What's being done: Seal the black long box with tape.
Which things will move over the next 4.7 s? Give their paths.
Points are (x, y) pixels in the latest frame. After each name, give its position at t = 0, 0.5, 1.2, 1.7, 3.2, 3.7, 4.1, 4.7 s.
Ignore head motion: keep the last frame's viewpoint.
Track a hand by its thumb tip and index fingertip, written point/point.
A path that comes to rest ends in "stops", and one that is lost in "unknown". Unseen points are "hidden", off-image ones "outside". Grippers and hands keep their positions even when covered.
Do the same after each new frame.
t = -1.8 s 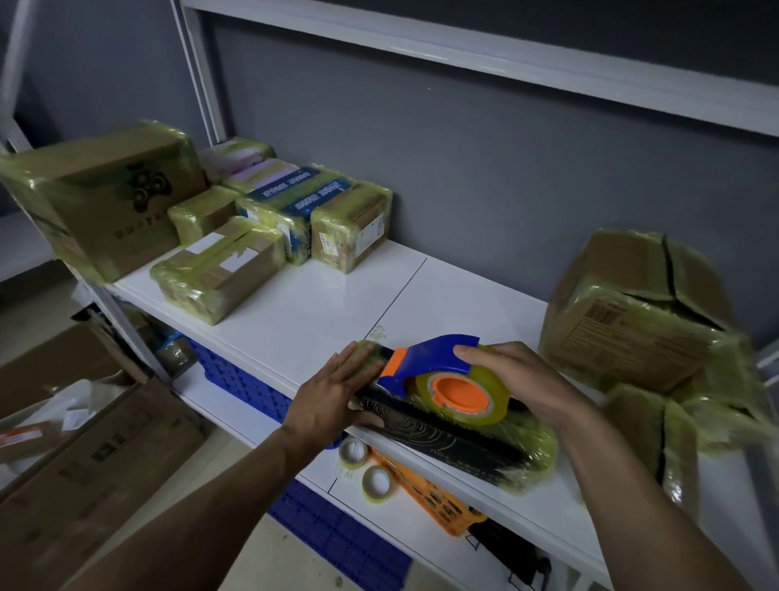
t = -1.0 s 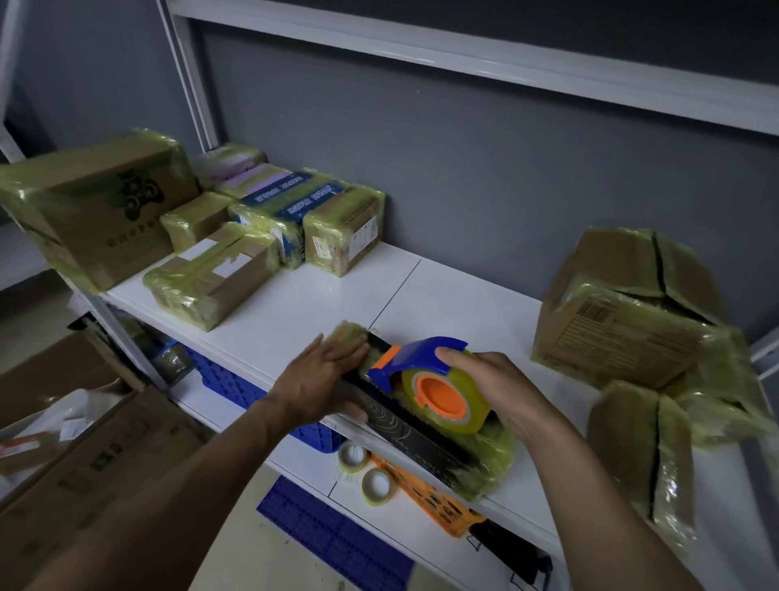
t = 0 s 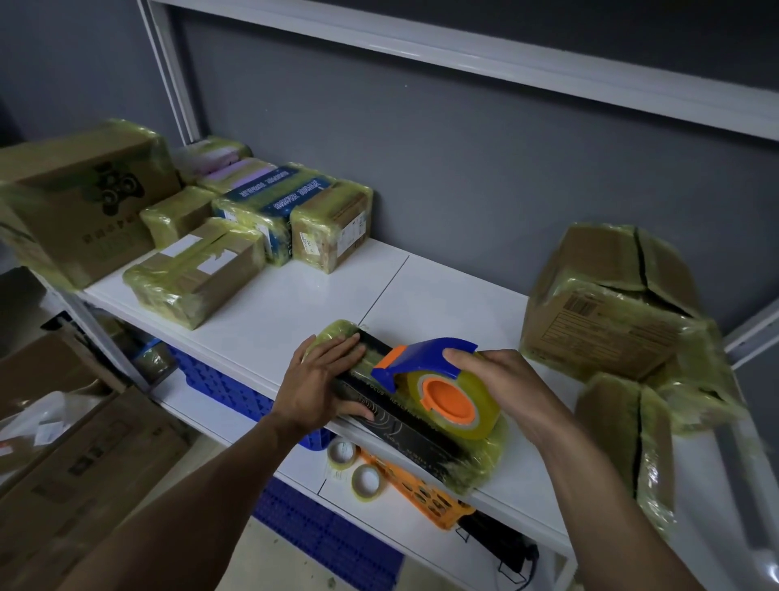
long black box: (404, 412) (385, 402) (384, 396) (382, 395) (370, 388) (364, 383) (362, 381) (345, 371)
blue and orange tape dispenser: (438, 383) (410, 377) (426, 377) (434, 387) (436, 393) (429, 386) (451, 396) (433, 396)
left hand: (376, 410)/(363, 342) (354, 395)/(346, 327) (373, 410)/(359, 337) (373, 411)/(360, 339) (371, 413)/(371, 343) (384, 421)/(384, 349) (383, 419)/(381, 350) (361, 404)/(362, 338)
right hand: (445, 354)/(447, 379) (413, 347)/(416, 372) (430, 347)/(436, 375) (432, 356)/(434, 377) (437, 360)/(456, 377) (426, 348)/(427, 375) (455, 356)/(452, 381) (430, 355)/(435, 386)

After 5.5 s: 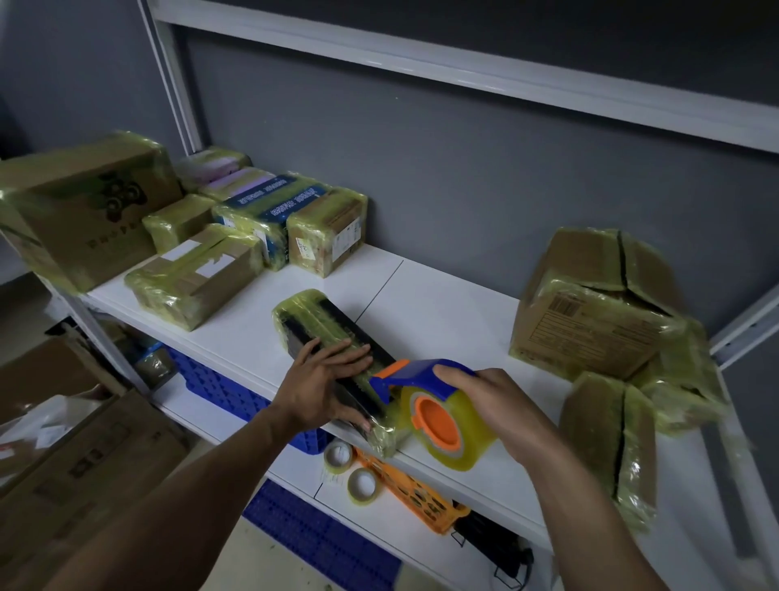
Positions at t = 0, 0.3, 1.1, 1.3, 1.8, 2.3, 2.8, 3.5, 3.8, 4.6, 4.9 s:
long black box: (340, 368) (342, 367) (348, 351) (351, 348) (352, 345) (355, 345) (360, 348) (365, 349) (370, 347) (388, 355) (392, 355)
blue and orange tape dispenser: (436, 406) (449, 417) (448, 413) (458, 427) (455, 439) (461, 458) (481, 493) (437, 482) (440, 480) (476, 477) (477, 462)
left hand: (371, 419)/(371, 353) (373, 424)/(374, 351) (394, 418)/(393, 356) (393, 414)/(390, 353) (401, 414)/(406, 365) (402, 408)/(404, 365) (400, 431)/(406, 368) (414, 410)/(409, 381) (410, 406)/(412, 383) (405, 421)/(412, 389) (411, 393)/(418, 394)
right hand: (435, 369)/(432, 391) (440, 379)/(448, 413) (450, 380)/(443, 403) (465, 399)/(453, 420) (459, 424)/(452, 435) (454, 428)/(469, 464) (469, 459)/(486, 501) (429, 450)/(431, 479) (425, 443)/(438, 473) (468, 459)/(465, 480) (478, 454)/(486, 474)

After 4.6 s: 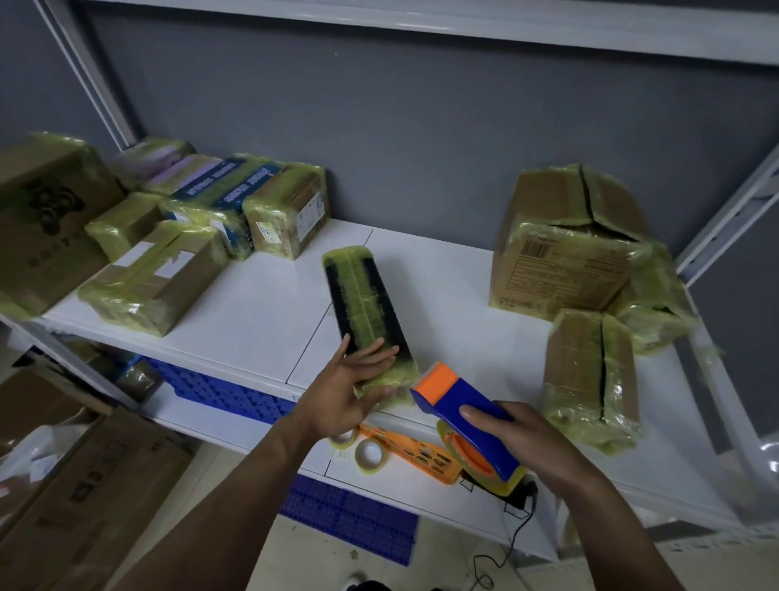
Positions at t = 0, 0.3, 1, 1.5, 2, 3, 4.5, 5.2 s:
blue and orange tape dispenser: (470, 425) (468, 411) (450, 406) (445, 405) (439, 402) (425, 383) (454, 380) (453, 382)
left hand: (395, 385)/(398, 354) (396, 357)/(403, 357) (393, 371)/(401, 373) (362, 369)/(367, 372) (317, 374)/(320, 380) (347, 379)/(345, 362) (354, 391)/(365, 368) (379, 389)/(386, 363)
right hand: (460, 409)/(460, 430) (468, 403)/(478, 420) (453, 414)/(461, 410) (440, 408)/(459, 411) (433, 402)/(465, 408) (401, 386)/(437, 368) (432, 387)/(468, 371) (433, 387)/(466, 375)

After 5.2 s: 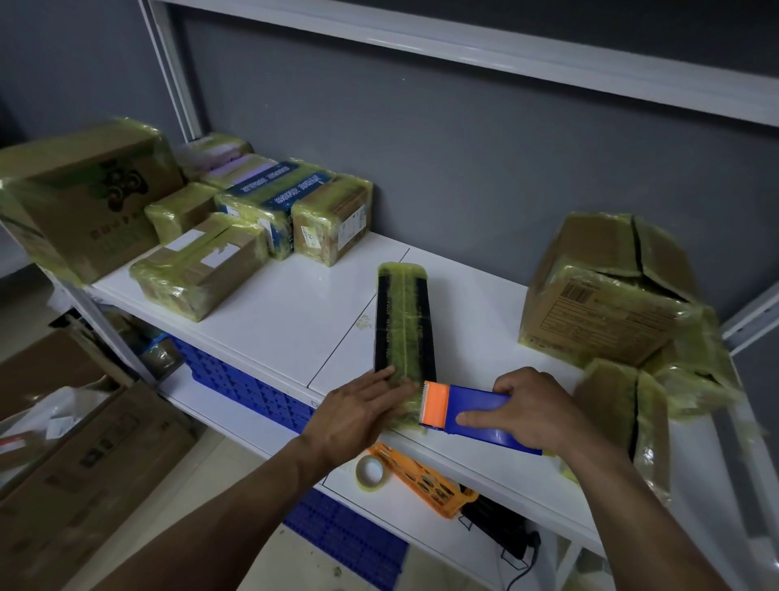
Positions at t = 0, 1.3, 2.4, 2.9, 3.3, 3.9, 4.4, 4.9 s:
blue and orange tape dispenser: (478, 417) (466, 419) (479, 425) (487, 433) (467, 427) (443, 418) (442, 415) (480, 405)
left hand: (402, 410)/(413, 385) (386, 403)/(398, 396) (386, 396)/(397, 381) (385, 396)/(397, 380) (405, 401)/(402, 383) (400, 401)/(400, 379) (406, 401)/(406, 381) (413, 401)/(384, 349)
right hand: (457, 418)/(492, 412) (445, 420)/(486, 424) (459, 427)/(502, 433) (470, 435)/(502, 442) (446, 424)/(485, 430) (422, 414)/(458, 413) (424, 410)/(460, 406) (464, 400)/(496, 411)

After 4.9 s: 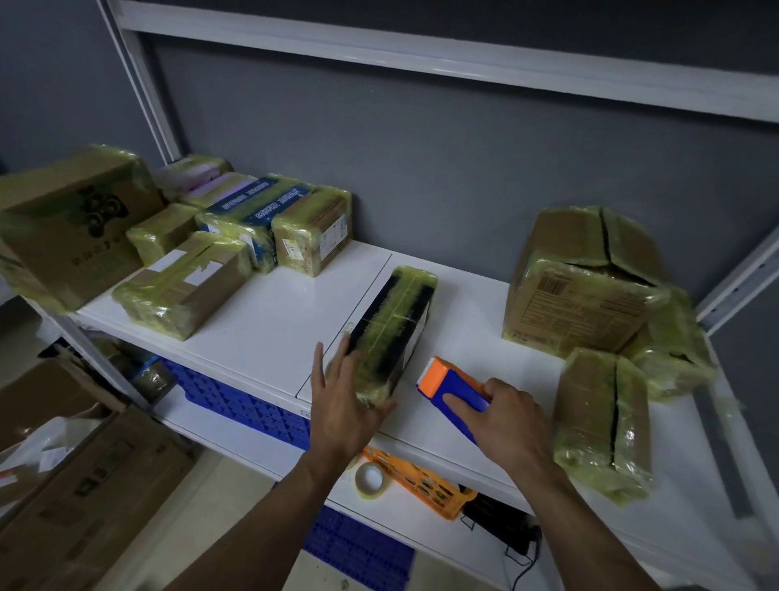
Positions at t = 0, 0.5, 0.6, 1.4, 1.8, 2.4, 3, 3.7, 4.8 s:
long black box: (389, 335) (393, 345) (376, 344) (358, 346) (349, 339) (421, 346) (420, 339) stops
blue and orange tape dispenser: (463, 401) (486, 402) (485, 402) (497, 404) (499, 405) (504, 405) (493, 416) (482, 418) (452, 399)
left hand: (397, 401)/(366, 353) (368, 399)/(343, 348) (334, 387)/(319, 336) (328, 361)/(364, 338) (418, 392)/(403, 359) (398, 404)/(423, 370) (440, 367)/(445, 371) (390, 372)/(390, 375) (367, 384)/(362, 388)
right hand: (447, 397)/(479, 405) (481, 386)/(496, 420) (483, 385)/(493, 419) (500, 380)/(499, 420) (498, 385)/(497, 414) (503, 385)/(505, 414) (486, 417)/(503, 425) (469, 424)/(493, 422) (423, 396)/(468, 383)

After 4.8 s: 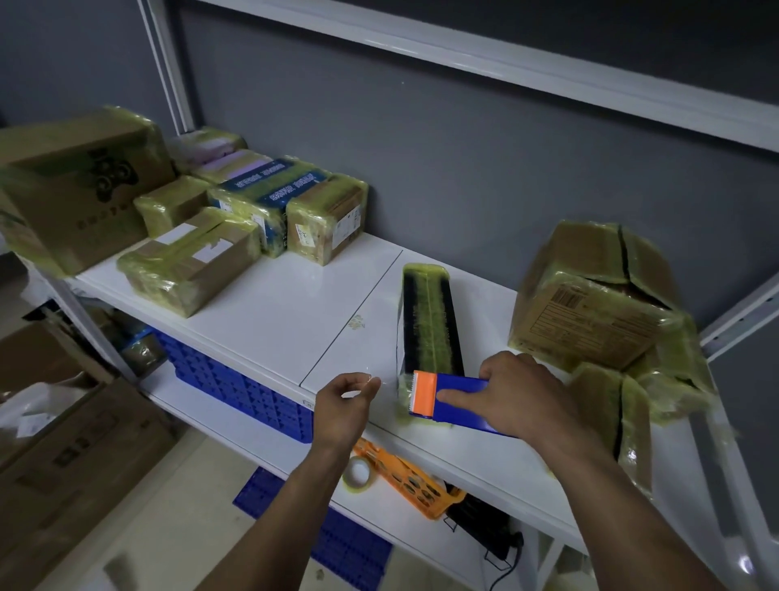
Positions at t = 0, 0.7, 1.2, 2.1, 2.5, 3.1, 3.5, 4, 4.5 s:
blue and orange tape dispenser: (466, 403) (470, 401) (472, 405) (500, 412) (511, 411) (508, 417) (500, 420) stops
left hand: (377, 380)/(371, 383) (399, 381)/(386, 375) (406, 398)/(414, 380) (418, 402)/(421, 375) (427, 400)/(430, 365) (423, 396)/(428, 377) (411, 404)/(430, 380) (416, 402)/(425, 387) (398, 411)/(431, 391)
right hand: (437, 398)/(482, 388) (444, 397)/(484, 382) (444, 398)/(488, 393) (475, 402)/(522, 412) (482, 404)/(527, 410) (482, 405)/(527, 420) (472, 414)/(518, 421) stops

